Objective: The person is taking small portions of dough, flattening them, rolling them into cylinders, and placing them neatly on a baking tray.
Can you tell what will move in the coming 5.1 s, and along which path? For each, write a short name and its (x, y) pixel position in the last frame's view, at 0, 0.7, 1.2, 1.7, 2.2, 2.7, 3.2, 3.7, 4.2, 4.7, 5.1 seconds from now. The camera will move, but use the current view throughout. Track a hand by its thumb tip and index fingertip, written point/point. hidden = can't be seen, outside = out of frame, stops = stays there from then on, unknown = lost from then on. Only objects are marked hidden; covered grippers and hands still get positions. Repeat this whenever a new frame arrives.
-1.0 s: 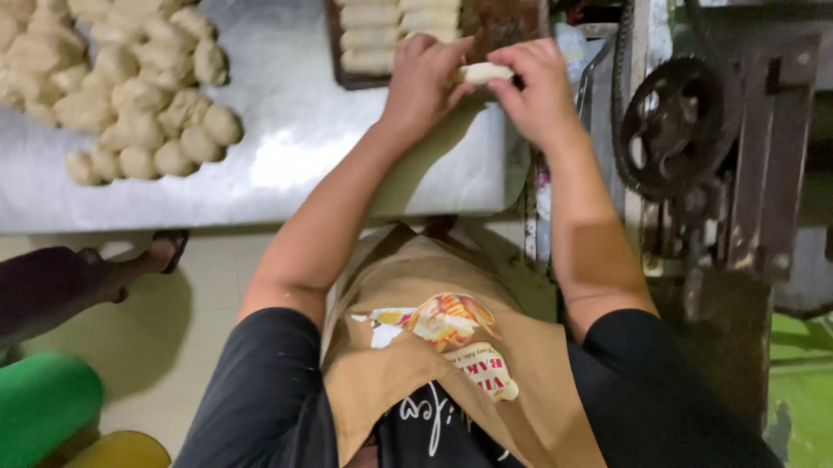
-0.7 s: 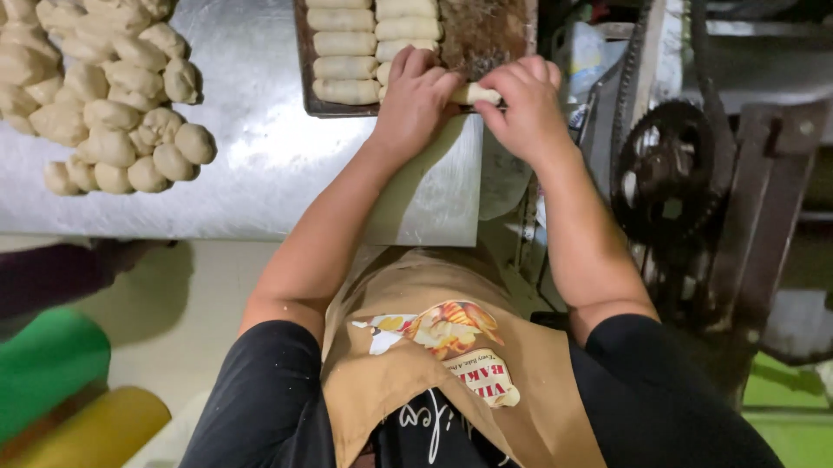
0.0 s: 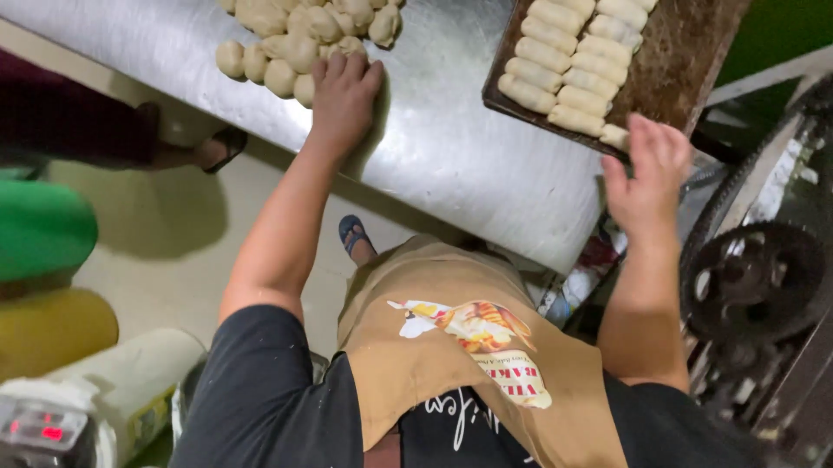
small dough portion: (346, 55) (386, 101) (412, 131) (409, 135) (408, 131) (410, 141) (406, 141) (408, 169) (453, 163) (619, 137) (616, 136)
left hand: (370, 79)/(378, 64) (396, 154)/(407, 118) (415, 197)/(409, 168) (398, 172)/(382, 137) (397, 94)/(401, 59) (401, 135)/(388, 130) (397, 150)/(390, 137) (389, 183)/(382, 164) (436, 172)/(437, 153) (617, 130)/(610, 122) (588, 157)/(610, 118)
right hand: (605, 157)/(629, 118) (385, 151)/(404, 111) (413, 201)/(413, 174) (410, 168)/(437, 133) (398, 101)/(406, 63) (403, 144)/(410, 124) (396, 154)/(406, 136) (386, 186)/(401, 158) (440, 173)/(454, 153) (637, 138)/(649, 120) (605, 152)/(624, 120)

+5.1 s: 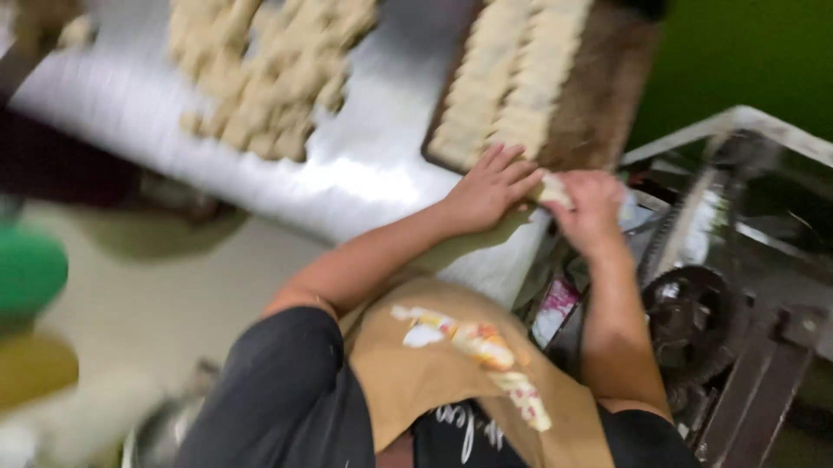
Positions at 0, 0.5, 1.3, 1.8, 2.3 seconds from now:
small dough portion: (553, 190) (553, 191) (539, 177) stops
small dough portion: (292, 144) (309, 169) (336, 207) (330, 169) (311, 181)
left hand: (523, 210)/(539, 175) (288, 162)/(288, 146) (331, 206)/(332, 172) (331, 203)/(332, 186) (312, 248)/(307, 218)
right hand: (540, 205)/(554, 177) (481, 206)/(491, 181) (322, 208)/(336, 172) (321, 216)/(324, 192) (309, 233)/(309, 214)

